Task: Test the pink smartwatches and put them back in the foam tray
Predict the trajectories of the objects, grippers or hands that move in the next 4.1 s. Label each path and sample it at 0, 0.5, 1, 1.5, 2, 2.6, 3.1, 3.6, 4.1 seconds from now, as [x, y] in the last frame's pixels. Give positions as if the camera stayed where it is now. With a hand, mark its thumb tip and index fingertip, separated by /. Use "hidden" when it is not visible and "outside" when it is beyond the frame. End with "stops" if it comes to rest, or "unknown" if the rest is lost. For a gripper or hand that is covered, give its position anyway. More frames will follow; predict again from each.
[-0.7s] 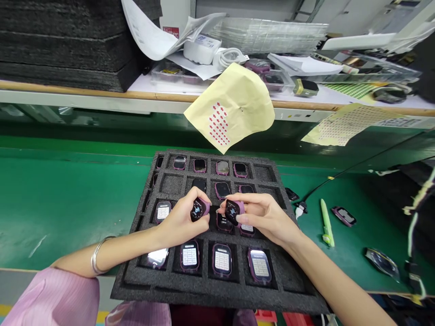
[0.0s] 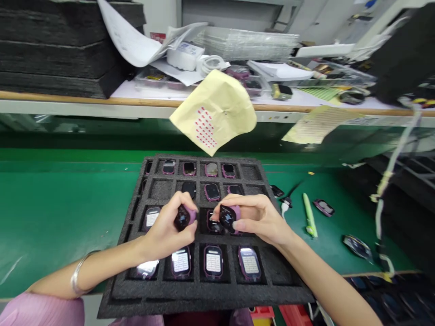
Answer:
pink smartwatch: [184, 217] [195, 217] [204, 216] [199, 209] [198, 211] [198, 212] [187, 211] [195, 206] [193, 202]
pink smartwatch: [229, 217] [229, 212] [230, 208] [228, 202] [230, 204] [255, 196] stops
pink smartwatch: [235, 190] [235, 190] [235, 190] [235, 190] [235, 190] [235, 190] [236, 189] [242, 186] [222, 203]

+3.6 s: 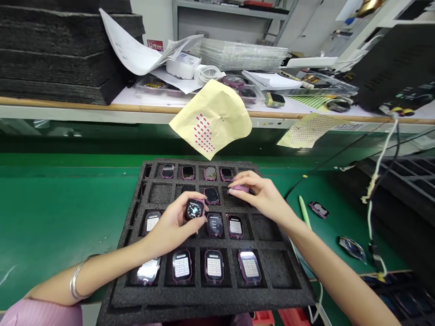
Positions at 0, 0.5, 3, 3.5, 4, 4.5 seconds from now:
pink smartwatch: [240, 189] [220, 207] hidden [244, 219] [222, 210] [222, 204]
right hand: [230, 189]/[231, 187] [219, 204]/[212, 187] unknown

